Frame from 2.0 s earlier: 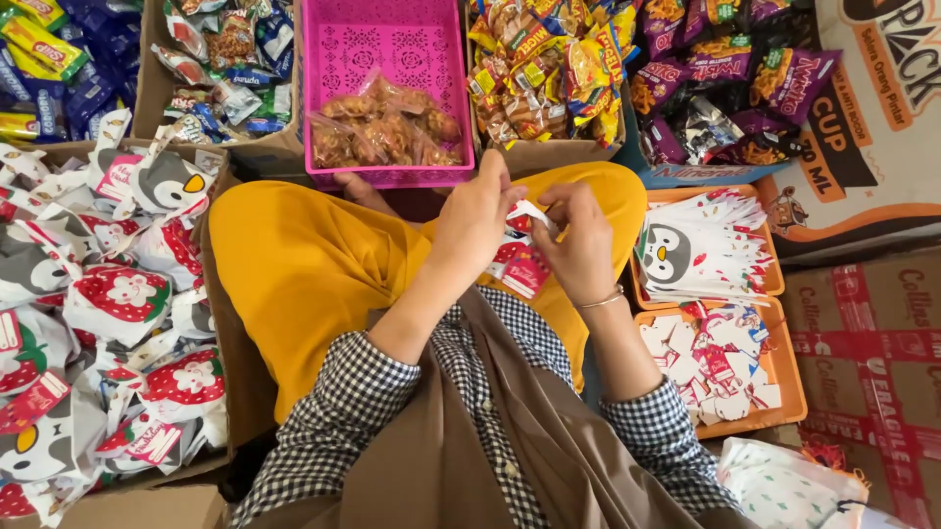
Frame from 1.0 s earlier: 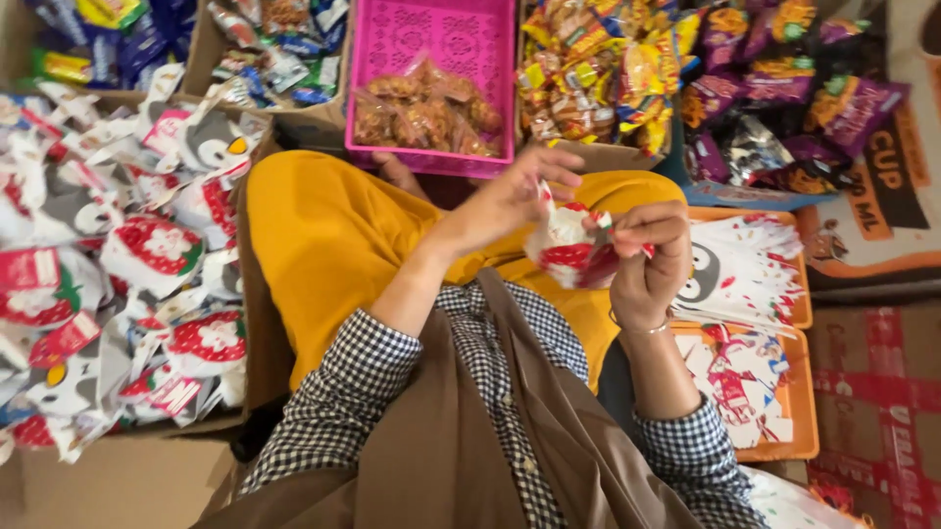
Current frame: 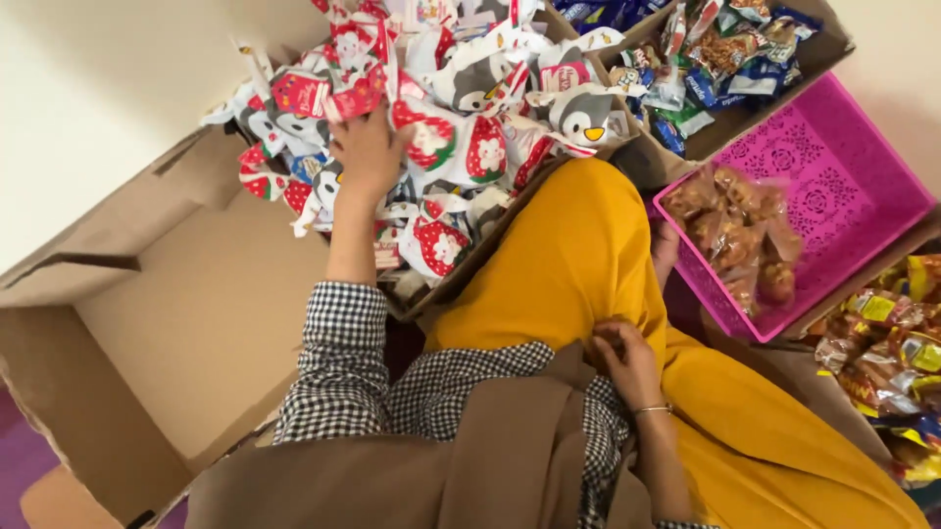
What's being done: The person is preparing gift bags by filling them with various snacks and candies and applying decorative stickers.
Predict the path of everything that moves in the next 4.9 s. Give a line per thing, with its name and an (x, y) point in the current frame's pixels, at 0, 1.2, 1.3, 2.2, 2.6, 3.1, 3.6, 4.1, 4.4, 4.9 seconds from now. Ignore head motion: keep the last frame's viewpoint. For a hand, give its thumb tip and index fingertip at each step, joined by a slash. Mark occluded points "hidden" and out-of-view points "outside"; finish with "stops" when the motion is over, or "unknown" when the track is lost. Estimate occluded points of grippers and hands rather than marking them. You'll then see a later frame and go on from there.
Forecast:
strawberry gift bag with red tag: (357, 103) hidden hidden hidden hidden hidden (388, 108) stops
penguin gift bag: hidden outside outside outside outside (739, 316) (672, 283) (676, 243) (677, 244) (657, 243)
clear packet of fried snacks: hidden hidden hidden hidden hidden hidden hidden (738, 261) (776, 223) (722, 243)
left hand: (411, 126)/(386, 100) (680, 391)/(672, 373) (686, 394)/(678, 376) (701, 398)/(695, 391) (850, 493)/(866, 496) (752, 334)/(727, 325) (691, 253)/(696, 246) (682, 211)/(683, 199) (687, 214)/(683, 203) (681, 218)/(686, 217)
right hand: (599, 343)/(600, 331) outside outside outside outside (730, 341)/(742, 336) (708, 284)/(724, 273) (691, 264)/(720, 258) (760, 215)/(778, 232) (690, 242)/(707, 242)

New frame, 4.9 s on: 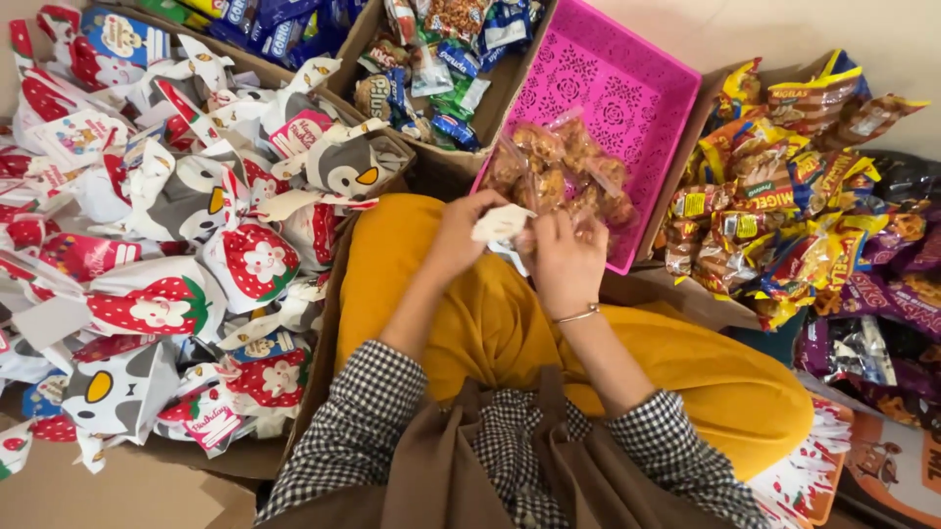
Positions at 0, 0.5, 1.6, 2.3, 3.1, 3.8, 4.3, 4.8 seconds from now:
penguin gift bag: (503, 235) (453, 143) (407, 129) (391, 173) (300, 146) (283, 159) (289, 137) (280, 122)
clear packet of fried snacks: (556, 223) (472, 141) (427, 138) hidden hidden hidden hidden (288, 107)
green snack packet: (459, 98) (459, 98) (483, 96) (413, 157) (335, 149) (273, 116) (279, 106) (268, 101)
left hand: (507, 213)/(512, 210) (445, 118)/(445, 123) (386, 96)/(395, 135) (359, 166)/(383, 141) (315, 130)/(276, 131) (219, 100)/(221, 130) (259, 121)/(190, 93) (226, 92)/(194, 79)
right hand: (527, 233)/(541, 230) (475, 163)/(464, 130) (454, 117)/(483, 70) (423, 199)/(409, 138) (366, 161)/(355, 169) (308, 180)/(279, 148) (329, 80)/(362, 60) outside

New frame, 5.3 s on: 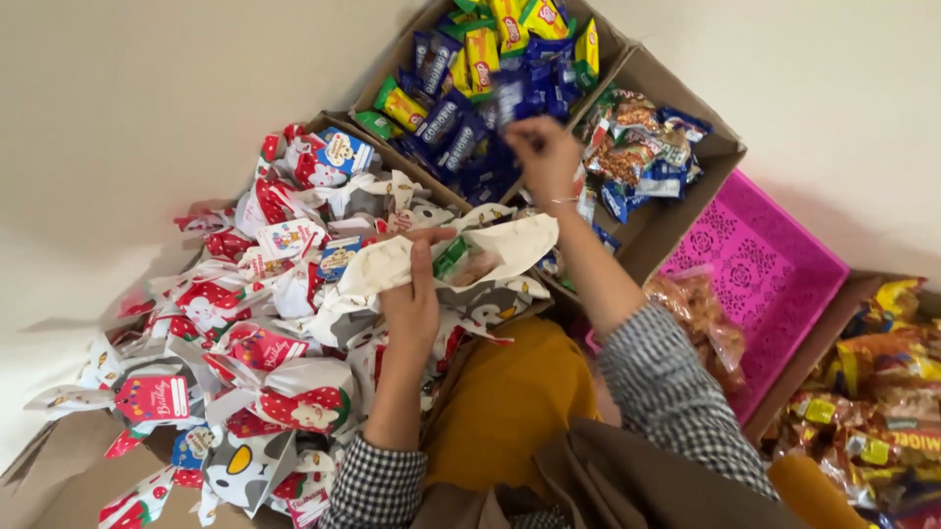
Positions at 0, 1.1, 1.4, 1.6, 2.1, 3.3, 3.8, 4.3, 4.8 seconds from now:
penguin gift bag: (468, 273) (591, 476) outside outside outside outside outside outside outside
blue cookie packet: (512, 106) (624, 434) outside outside outside hidden hidden hidden hidden
left hand: (418, 242)/(451, 233) outside/(623, 449) outside outside outside outside outside outside outside
right hand: (505, 138)/(510, 132) (595, 454)/(627, 425) outside outside outside outside outside outside outside

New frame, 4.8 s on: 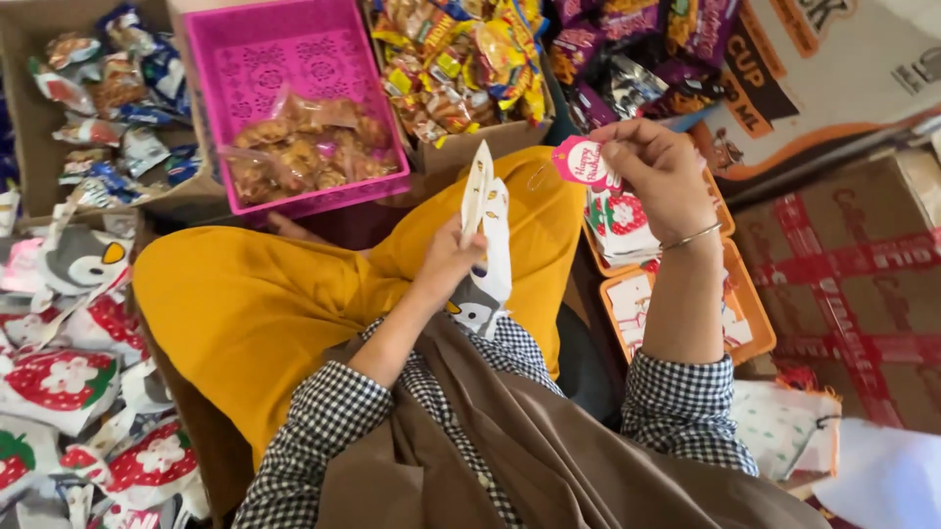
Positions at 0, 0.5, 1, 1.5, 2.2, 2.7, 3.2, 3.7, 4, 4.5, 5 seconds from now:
penguin gift bag: (478, 287) (468, 292) (471, 278) (464, 267) (459, 258) (441, 242) (417, 232) (438, 244) stops
blue cookie packet: hidden hidden hidden hidden (455, 278) (436, 266) (421, 244) (441, 225) hidden hidden hidden
pink Happy Birthday tag: (582, 162) (542, 157) (518, 163) (489, 194) (480, 206) (474, 265) (450, 285) (467, 256) (462, 255) (458, 281) (441, 287)
left hand: (489, 230)/(488, 232) (483, 235)/(488, 230) (489, 243)/(470, 223) (477, 235)/(462, 224) (467, 257)/(462, 204) (442, 228)/(442, 203) (406, 205)/(399, 187) (396, 221)/(397, 177) (398, 197)/(412, 210) (437, 211)/(427, 208) (423, 207)/(410, 207)
right hand: (608, 148)/(600, 133) (561, 139)/(553, 127) (534, 143)/(524, 131) (501, 173)/(490, 162) (479, 210)/(483, 199) (464, 253)/(462, 224) (440, 282)/(454, 253) (497, 193)/(501, 206) (496, 192)/(498, 197) (437, 234)/(445, 220) (447, 237)/(445, 221)

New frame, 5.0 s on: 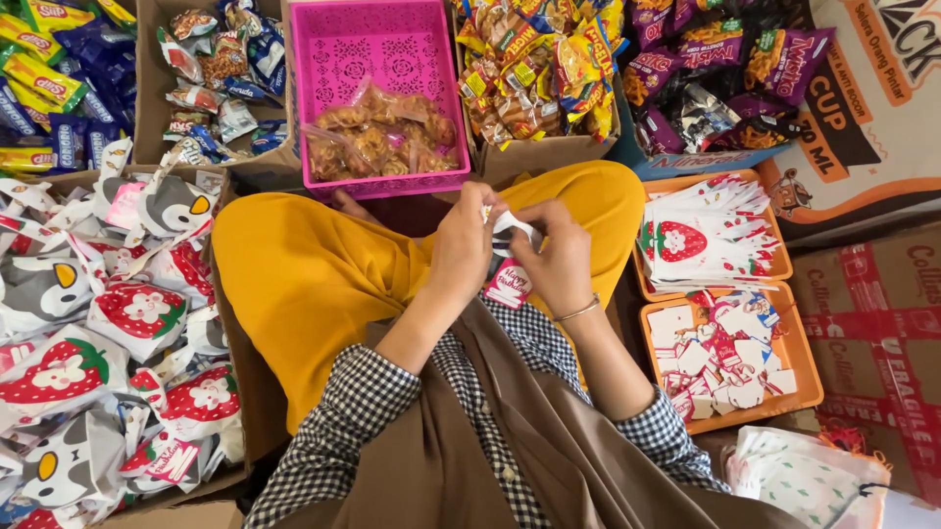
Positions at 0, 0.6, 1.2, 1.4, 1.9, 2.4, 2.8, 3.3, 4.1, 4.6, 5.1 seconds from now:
penguin gift bag: (509, 240) (493, 254) (462, 246) (409, 241) (162, 300) (159, 306) hidden hidden hidden (175, 315) (175, 315)
pink Happy Birthday tag: (509, 284) (515, 279) (489, 255) (379, 267) (152, 291) hidden hidden hidden hidden hidden hidden
strawberry gift bag: (678, 241) (678, 241) (678, 241) (678, 241) (678, 241) (678, 241) (678, 241) (678, 241) (748, 237) (558, 178) (422, 175)
left hand: (506, 203)/(492, 201) (481, 190)/(491, 204) (449, 265)/(435, 178) (424, 253)/(374, 186) (145, 314)/(91, 306) (146, 298)/(68, 322) (240, 217)/(200, 191) (453, 257)/(435, 263) (460, 243)/(449, 246) (570, 201)/(529, 173) (411, 191)/(399, 197)
right hand: (519, 236)/(521, 220) (514, 252)/(505, 258) (490, 211)/(497, 211) (403, 196)/(417, 159) (304, 350)/(288, 320) (342, 335)/(330, 329) (472, 257)/(469, 245) (733, 266)/(735, 261) (764, 248)/(773, 250) (572, 197)/(587, 188) (421, 221)/(449, 191)

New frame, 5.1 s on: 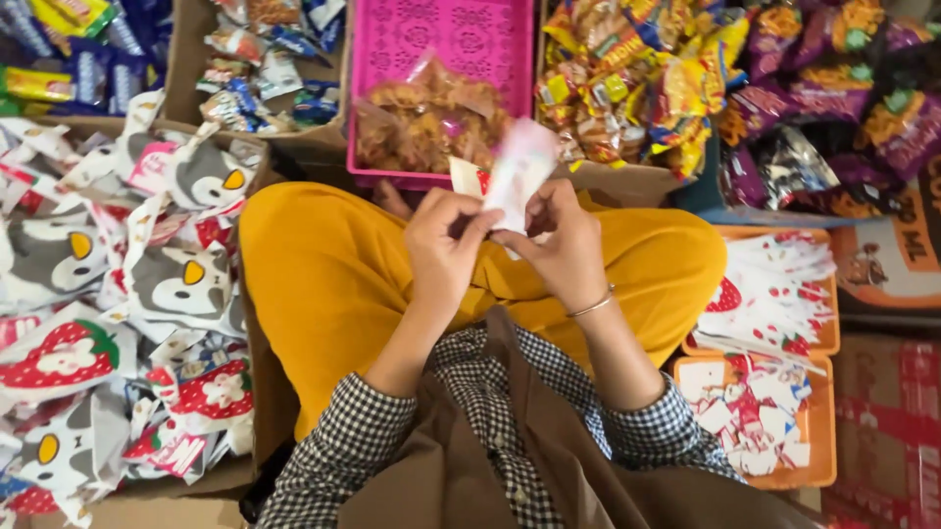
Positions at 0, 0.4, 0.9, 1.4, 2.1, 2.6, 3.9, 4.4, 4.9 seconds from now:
strawberry gift bag: (507, 184) (433, 206) (394, 154) (380, 118) (337, 124) (332, 129) (310, 133) (301, 137) (316, 147)
clear packet of fried snacks: hidden hidden hidden (459, 134) (396, 135) (370, 109) (286, 121) (285, 123) hidden
orange and green nut packet: hidden hidden hidden hidden hidden hidden (272, 49) (273, 13) (304, 133)
left hand: (501, 212)/(485, 215) (407, 179)/(405, 167) (390, 139)/(370, 126) (329, 105)/(316, 109) (315, 102)/(322, 114) (314, 104)/(327, 114) (253, 123)/(262, 124) (250, 118)/(261, 122) (273, 121)/(284, 111)
right hand: (495, 237)/(537, 212) (478, 179)/(452, 186) (408, 160)/(405, 140) (452, 129)/(448, 119) (402, 155)/(404, 125) (381, 120)/(377, 102) (324, 90)/(306, 81) (282, 13)/outside (315, 123)/(304, 117)

